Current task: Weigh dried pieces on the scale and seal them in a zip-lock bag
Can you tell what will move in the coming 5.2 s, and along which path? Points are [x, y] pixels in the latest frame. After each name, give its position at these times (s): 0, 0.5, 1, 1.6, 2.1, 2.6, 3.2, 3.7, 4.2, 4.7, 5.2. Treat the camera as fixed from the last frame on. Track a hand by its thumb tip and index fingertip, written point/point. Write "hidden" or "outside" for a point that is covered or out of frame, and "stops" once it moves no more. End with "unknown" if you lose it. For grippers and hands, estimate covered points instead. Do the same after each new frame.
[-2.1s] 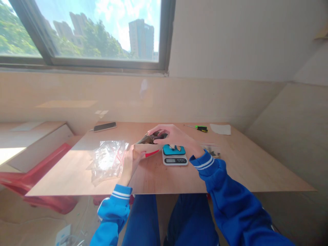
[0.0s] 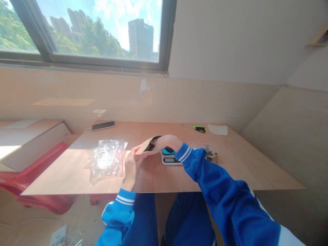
brown paper pouch with red label: [147, 148] [146, 149] [146, 147] [149, 141] [150, 140] [150, 138] [145, 137] [145, 135] [147, 131] stops
clear zip-lock bag: hidden hidden hidden hidden hidden hidden hidden hidden hidden [113, 157] [145, 152]
bunch of dried brown slices: [170, 149] [170, 149] [170, 149] [170, 149] [171, 142] [171, 145] stops
left hand: [145, 152]/[141, 147] [146, 153]/[141, 147] [144, 151]/[139, 146] [142, 149]/[138, 145] [142, 149]/[138, 145] [141, 148]/[137, 145] [135, 142]/[133, 145] [134, 137]/[133, 138] [136, 137]/[131, 134] [120, 153]/[121, 154] [144, 162]/[144, 156]
right hand: [147, 148]/[142, 142] [150, 147]/[146, 146] [155, 142]/[154, 143] [175, 136]/[173, 132] [171, 136]/[166, 135] unknown

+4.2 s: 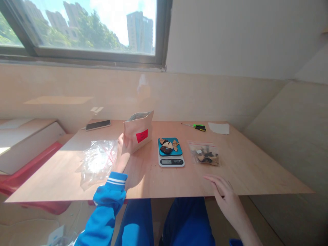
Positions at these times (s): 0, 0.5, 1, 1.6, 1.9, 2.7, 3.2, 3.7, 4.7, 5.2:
clear zip-lock bag: hidden [106, 160] [137, 156] [153, 172] [150, 168] [147, 169] [147, 168] [147, 169] [145, 170] [141, 170]
bunch of dried brown slices: [169, 146] [169, 146] [169, 146] [169, 146] [169, 146] [168, 147] [170, 142] [153, 158] [157, 141] [163, 144]
left hand: [131, 138]/[126, 134] [113, 156]/[115, 156] [136, 169]/[136, 161] [155, 175]/[157, 169] [139, 165]/[138, 163] [142, 164]/[139, 166] [142, 165]/[138, 165] [139, 164]/[136, 163] [138, 165]/[135, 166] [135, 166]/[131, 168]
right hand: [213, 183]/[204, 178] [215, 191]/[207, 185] [163, 178]/[158, 168] [159, 172]/[155, 172] [168, 162]/[163, 163] [170, 151]/[167, 146] [174, 144]/[173, 139] [151, 163]/[147, 151] [162, 143]/[159, 137] [162, 144]/[161, 140]

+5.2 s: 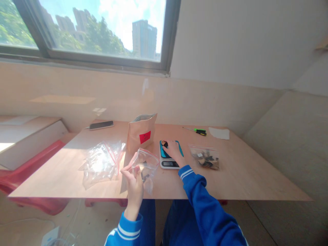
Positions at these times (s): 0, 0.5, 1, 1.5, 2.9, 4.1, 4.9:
clear zip-lock bag: [144, 170] [145, 171] [148, 172] [156, 175] [158, 187] [157, 185] [158, 184]
bunch of dried brown slices: [165, 146] [149, 147] [149, 175] [156, 179] [153, 193] [155, 191] [156, 189]
left hand: [138, 166]/[133, 167] [138, 166]/[134, 166] [140, 168]/[137, 166] [140, 166]/[139, 163] [133, 171]/[136, 173] [140, 171]/[142, 173] [140, 170]/[141, 172]
right hand: [164, 146]/[162, 142] [157, 146]/[153, 141] [157, 173]/[158, 159] [176, 168]/[167, 162] [181, 172]/[175, 175] [175, 173]/[170, 173] [175, 173]/[172, 174]

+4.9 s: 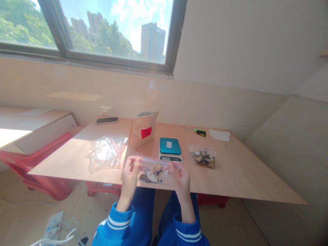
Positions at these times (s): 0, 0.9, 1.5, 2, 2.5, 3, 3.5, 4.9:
left hand: [139, 158]/[140, 161] [147, 162]/[147, 162] [154, 168]/[156, 168] [156, 169]/[157, 168] [152, 169]/[153, 168] [150, 167]/[150, 168] [143, 164]/[145, 164] [153, 168]/[153, 169]
right hand: [170, 163]/[168, 165] [168, 165]/[167, 166] [160, 169]/[159, 169] [164, 167]/[160, 171] [159, 167]/[157, 168] [160, 167]/[156, 172] [157, 168]/[156, 165] [165, 167]/[161, 170]

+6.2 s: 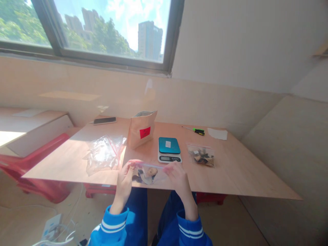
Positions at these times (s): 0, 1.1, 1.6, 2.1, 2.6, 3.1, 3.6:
clear zip-lock bag: [150, 175] [149, 173] [162, 172] [190, 163] [205, 159] [205, 156] [205, 156]
bunch of dried brown slices: [146, 175] [145, 175] [160, 174] [187, 165] [202, 161] [201, 158] [201, 158]
right hand: [165, 168]/[164, 171] [168, 164]/[162, 163] [176, 163]/[170, 166] unknown

